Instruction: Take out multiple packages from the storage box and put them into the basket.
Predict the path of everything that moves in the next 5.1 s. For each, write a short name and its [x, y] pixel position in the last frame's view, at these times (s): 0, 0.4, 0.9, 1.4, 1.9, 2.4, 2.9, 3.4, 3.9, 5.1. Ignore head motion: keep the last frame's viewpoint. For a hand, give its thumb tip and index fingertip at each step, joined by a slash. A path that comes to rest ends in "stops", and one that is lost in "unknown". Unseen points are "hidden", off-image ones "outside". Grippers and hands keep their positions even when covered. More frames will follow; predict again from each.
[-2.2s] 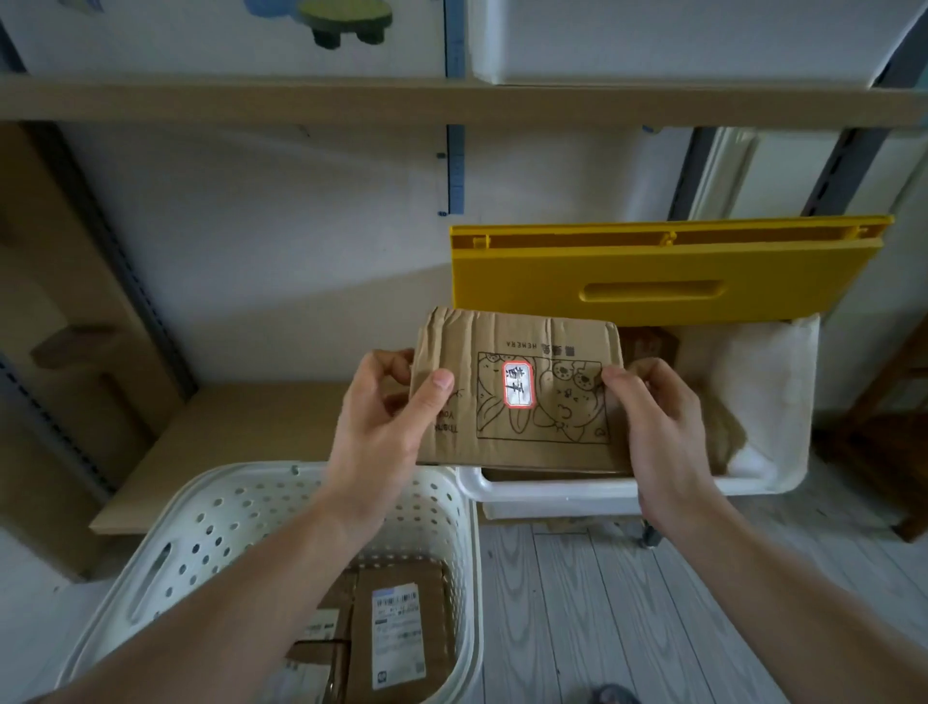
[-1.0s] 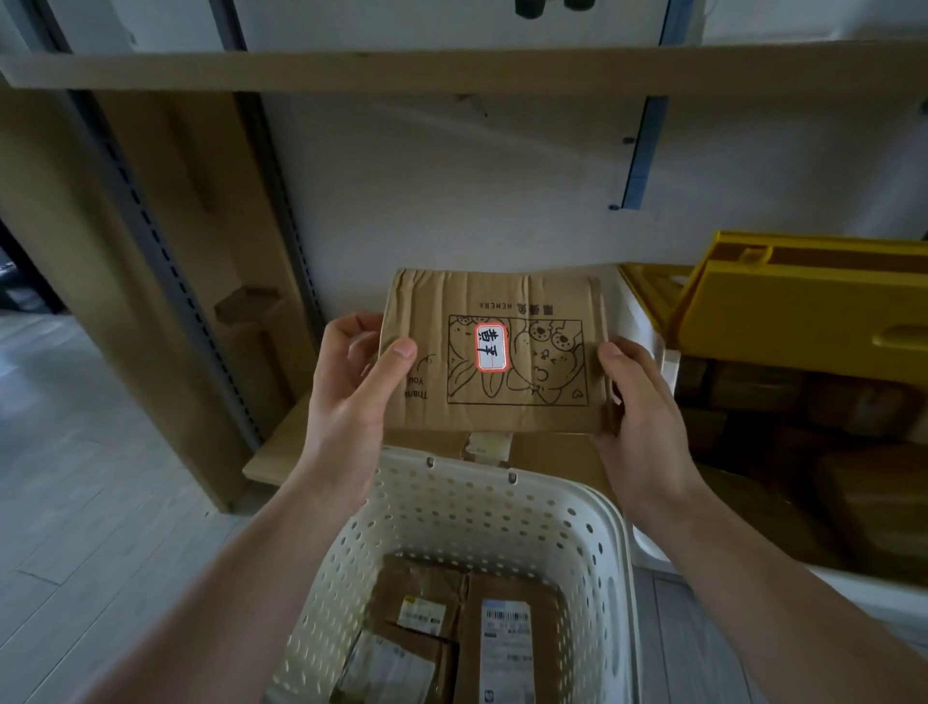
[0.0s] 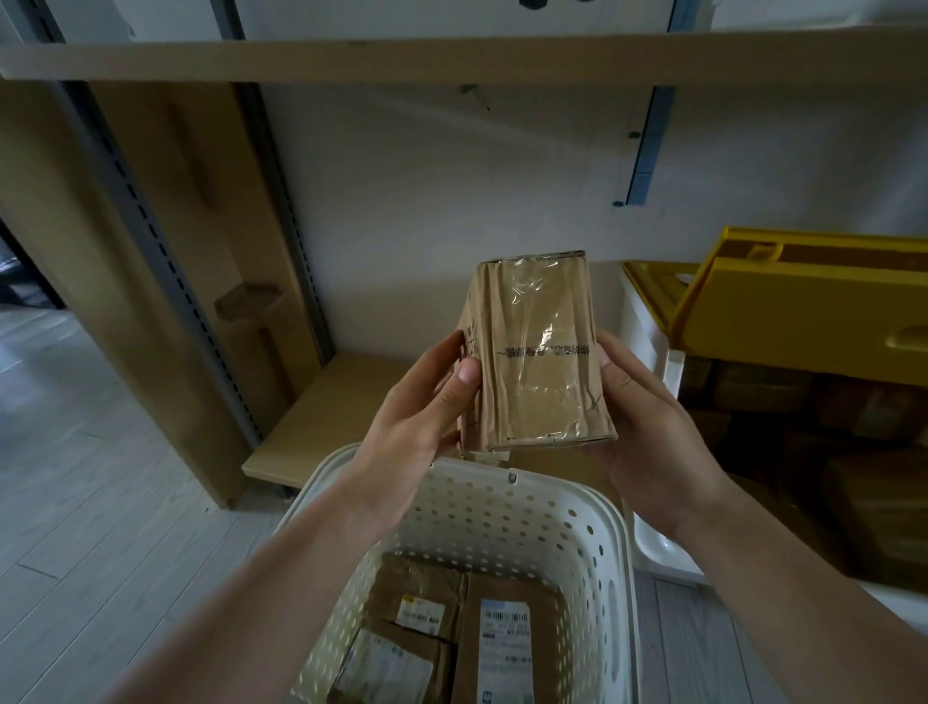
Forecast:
cardboard box with cartoon print: [534, 353] [529, 361] [499, 367] [490, 367] [490, 365] [474, 372] [489, 354] [489, 363] [498, 360] [474, 473]
left hand: [492, 376]/[484, 337] [490, 384]/[484, 342] [473, 369]/[479, 325] [375, 333]/[397, 311] [395, 337]/[400, 324] [377, 328]/[378, 344] [392, 326]/[395, 319] [418, 340]/[412, 339] [451, 377]/[435, 321] [437, 446]/[421, 445]
right hand: [591, 357]/[554, 323] [577, 360]/[548, 326] [540, 380]/[581, 329] [548, 380]/[589, 332] [618, 361]/[603, 339] [592, 365]/[602, 303] [563, 389]/[581, 332] [560, 382]/[574, 400] [556, 388]/[571, 359] [506, 457]/[518, 441]

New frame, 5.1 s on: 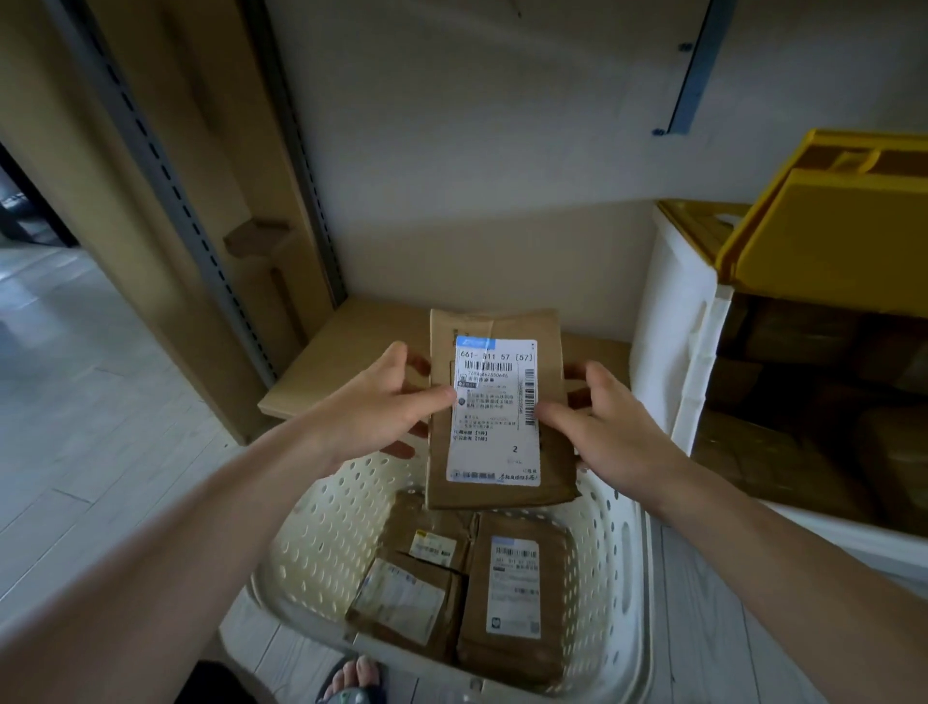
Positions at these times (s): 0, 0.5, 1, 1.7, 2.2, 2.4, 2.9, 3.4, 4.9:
cardboard box with cartoon print: [497, 409] [452, 473] [424, 482] [411, 497] [403, 507] [402, 509] [412, 510] [434, 504] [434, 504]
left hand: [458, 382]/[440, 382] [425, 448]/[417, 458] [408, 461]/[388, 494] [396, 524]/[375, 512] [397, 530]/[384, 513] [394, 538]/[388, 520] [385, 509]/[387, 491] [404, 482]/[405, 449] [767, 419]/[803, 350]
right hand: [530, 396]/[542, 380] [476, 440]/[484, 425] [405, 528]/[450, 416] [414, 546]/[428, 444] [412, 557]/[417, 462] [417, 558]/[417, 463] [425, 544]/[423, 454] [471, 502]/[443, 418] [797, 481]/[828, 359]

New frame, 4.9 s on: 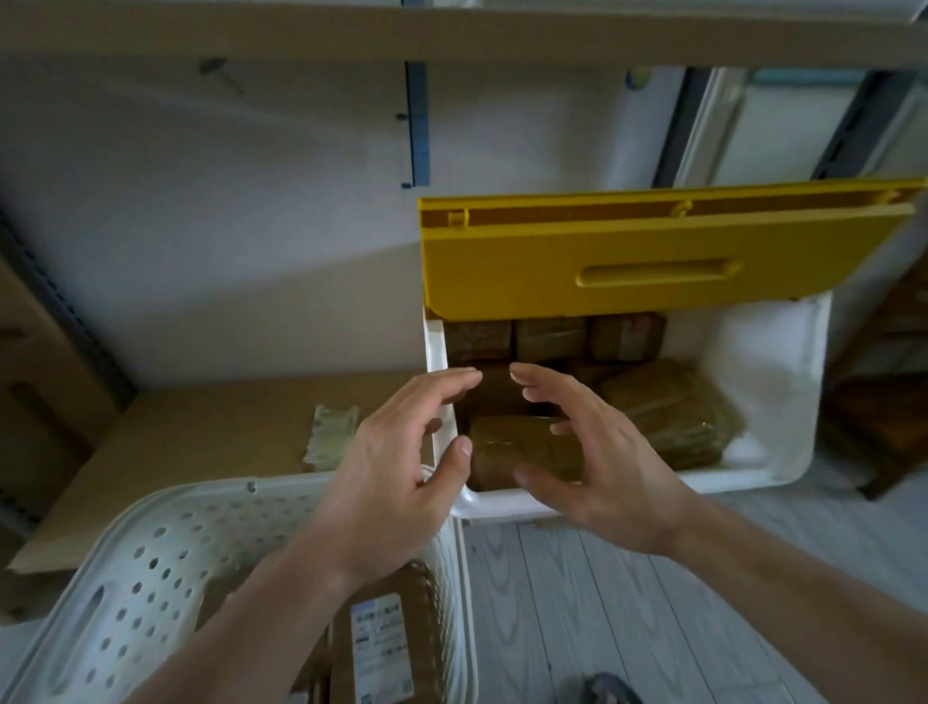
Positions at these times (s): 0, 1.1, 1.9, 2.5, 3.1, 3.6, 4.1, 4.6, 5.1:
small square tape-wrapped parcel: [671, 412] [671, 412] [664, 406] [646, 391] [603, 399] [453, 425] [248, 425] [187, 395] [168, 394]
left hand: [468, 431]/[483, 365] [547, 437]/[508, 431] [550, 440]/[527, 417] [575, 410]/[555, 394] [570, 386]/[543, 345] [396, 406]/[375, 335] [218, 394]/[212, 372] [156, 373]/[142, 358] [220, 392]/[204, 350]
right hand: [513, 471]/[514, 364] [554, 451]/[572, 426] [614, 438]/[651, 371] [596, 421]/[635, 322] [610, 375]/[633, 330] [487, 365]/[504, 319] [346, 353]/[345, 325] [332, 339]/[299, 321] [286, 354]/[280, 331]

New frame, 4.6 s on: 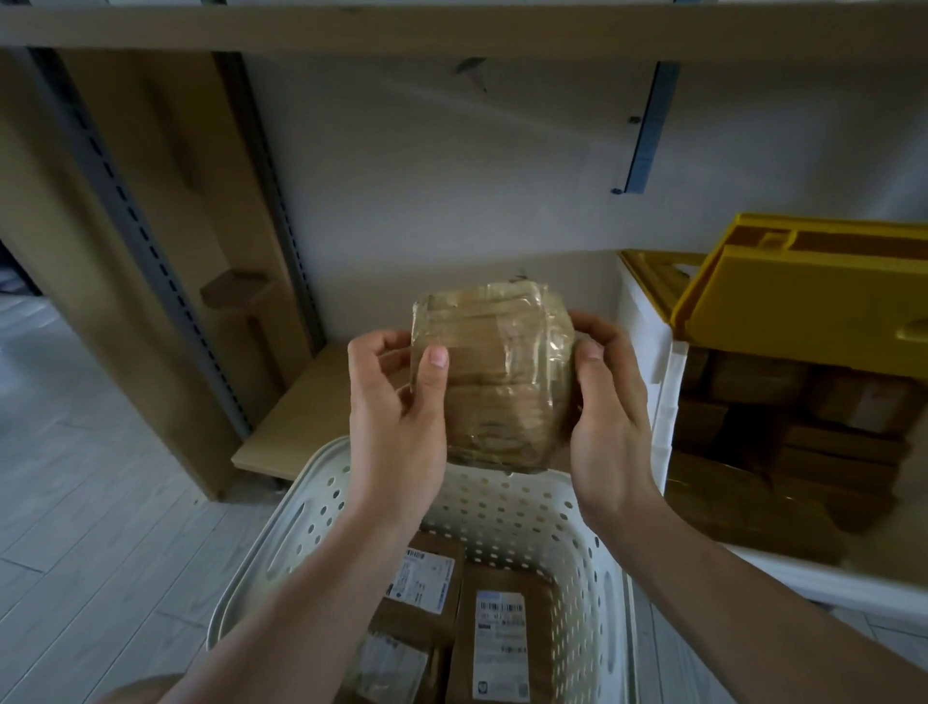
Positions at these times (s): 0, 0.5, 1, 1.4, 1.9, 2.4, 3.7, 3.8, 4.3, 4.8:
small square tape-wrapped parcel: [492, 375] [485, 372] [515, 376] [519, 366] [497, 355] [490, 362] [510, 338] [507, 334] [501, 346] [512, 354]
left hand: [439, 345]/[422, 328] [509, 377]/[462, 330] [521, 375]/[469, 329] [501, 347]/[491, 321] [410, 334]/[427, 322] [410, 346]/[425, 348] [443, 329]/[431, 306] [466, 336]/[430, 302] [440, 336]/[426, 325] [443, 329]/[427, 325]
right hand: [584, 343]/[556, 320] [549, 351]/[538, 326] [564, 347]/[522, 341] [575, 341]/[546, 343] [560, 358]/[566, 346] [549, 393]/[557, 338] [565, 367]/[553, 337] [567, 364]/[547, 337] [570, 360]/[575, 349] [571, 369]/[588, 353]

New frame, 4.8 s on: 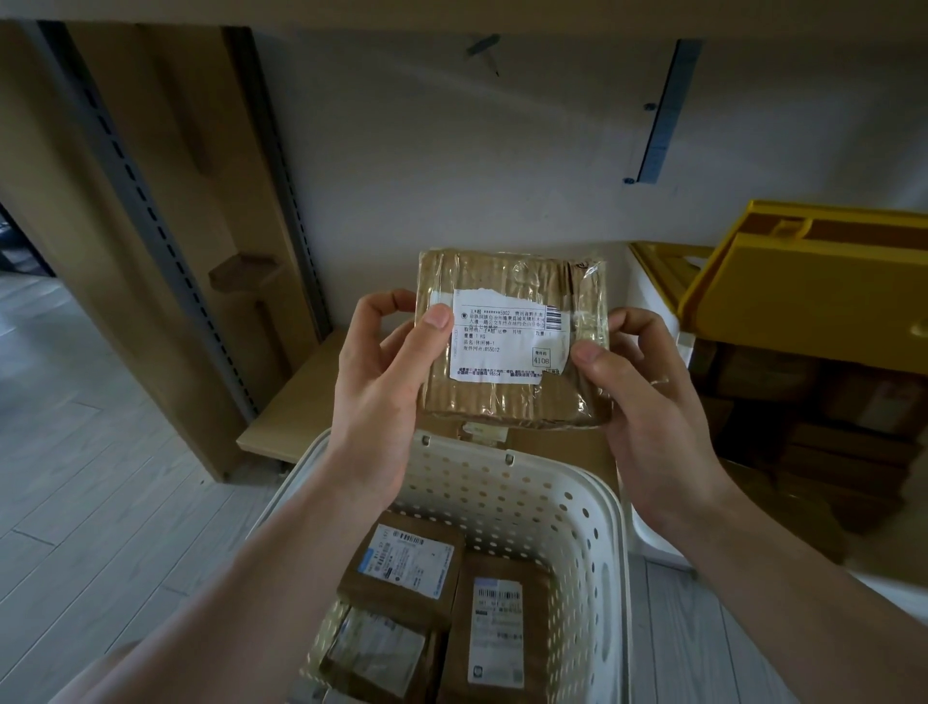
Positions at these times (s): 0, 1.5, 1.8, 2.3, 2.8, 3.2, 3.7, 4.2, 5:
small square tape-wrapped parcel: [512, 338] [403, 482] [376, 546] [365, 636] [370, 644] [368, 651] [370, 646] [402, 649] [402, 649]
left hand: [444, 312]/[428, 308] [387, 438]/[368, 441] [371, 491]/[353, 494] [347, 596]/[344, 604] [346, 623]/[349, 597] [349, 629]/[339, 599] [350, 605]/[344, 581] [460, 479]/[465, 472] [526, 407]/[542, 355]
right hand: [572, 355]/[590, 339] [445, 473]/[461, 474] [409, 534]/[424, 540] [392, 612]/[410, 628] [392, 659]/[417, 632] [386, 657]/[415, 644] [408, 646]/[419, 655] [473, 579]/[475, 568] [574, 443]/[582, 351]

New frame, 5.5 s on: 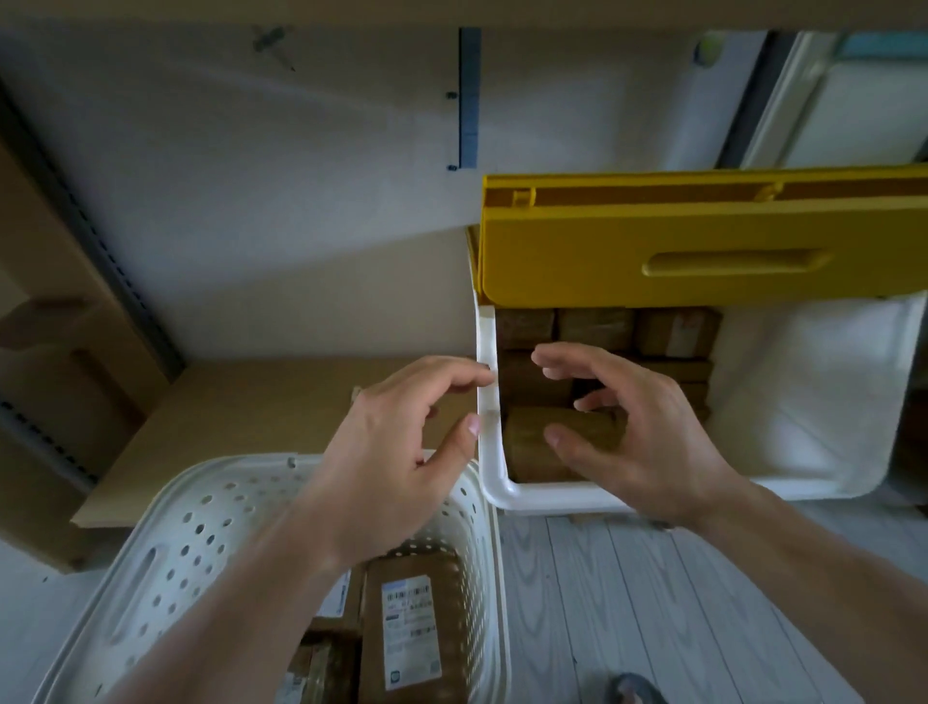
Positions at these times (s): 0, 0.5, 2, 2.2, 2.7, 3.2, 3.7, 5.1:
long tape-wrapped cardboard parcel: [551, 443] [551, 443] [638, 420] [660, 406] [694, 396] [462, 381] [262, 400] [333, 358]
left hand: [477, 413]/[499, 371] [597, 400]/[604, 357] [591, 395]/[570, 395] [621, 384]/[582, 352] [633, 362]/[586, 329] [369, 342]/[332, 318] [133, 380]/[126, 352] [230, 346]/[310, 319]
right hand: [554, 429]/[546, 350] [646, 421]/[647, 349] [666, 357]/[691, 358] [716, 350]/[718, 360] [813, 357]/[764, 334] [575, 335]/[547, 289] [390, 348]/[370, 298] [319, 343]/[277, 347]

